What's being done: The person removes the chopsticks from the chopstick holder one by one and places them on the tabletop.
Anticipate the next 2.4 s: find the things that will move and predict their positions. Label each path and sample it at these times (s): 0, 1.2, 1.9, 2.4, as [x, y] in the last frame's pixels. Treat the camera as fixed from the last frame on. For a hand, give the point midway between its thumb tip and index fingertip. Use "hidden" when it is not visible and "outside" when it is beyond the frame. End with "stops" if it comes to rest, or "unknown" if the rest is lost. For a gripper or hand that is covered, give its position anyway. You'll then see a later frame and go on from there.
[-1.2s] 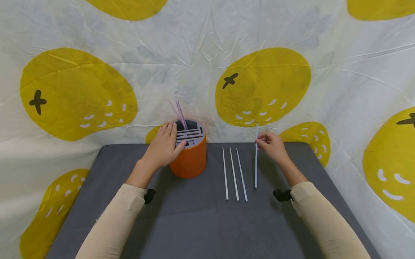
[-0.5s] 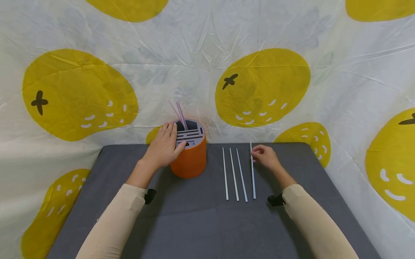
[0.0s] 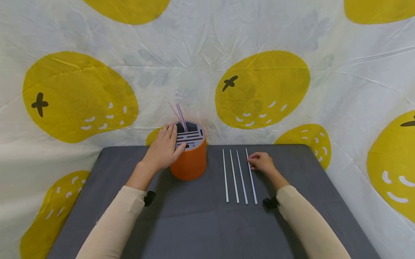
right hand: [253, 160] [253, 159] [238, 139] [215, 122]

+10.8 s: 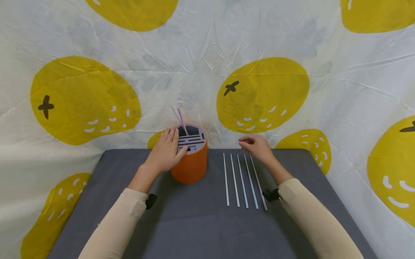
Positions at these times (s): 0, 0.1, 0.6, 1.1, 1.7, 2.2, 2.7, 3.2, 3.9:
purple chopstick: [182, 121] [182, 121] [182, 121] [182, 121] [182, 121] [182, 121] [182, 120] [187, 114] [216, 97]
right hand: [243, 143] [239, 140] [215, 125] [199, 118] [187, 117] [185, 120] [185, 121] [191, 109] [223, 87]

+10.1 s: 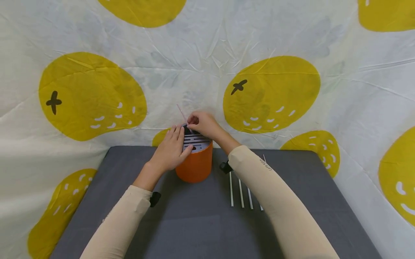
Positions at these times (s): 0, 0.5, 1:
pink chopstick: [185, 119] [186, 118] [193, 112]
right hand: [191, 125] [192, 125] [196, 111]

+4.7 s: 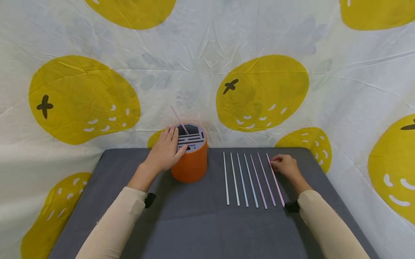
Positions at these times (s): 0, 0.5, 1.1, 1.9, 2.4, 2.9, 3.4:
pink chopstick: [276, 180] [268, 163] [268, 163] [268, 163] [268, 163] [268, 163] hidden
pink chopstick: [180, 119] [180, 119] [180, 119] [180, 119] [179, 119] [187, 118] [199, 105]
right hand: [276, 162] [259, 146] [222, 124] [186, 117] [182, 119] [187, 112] [201, 99]

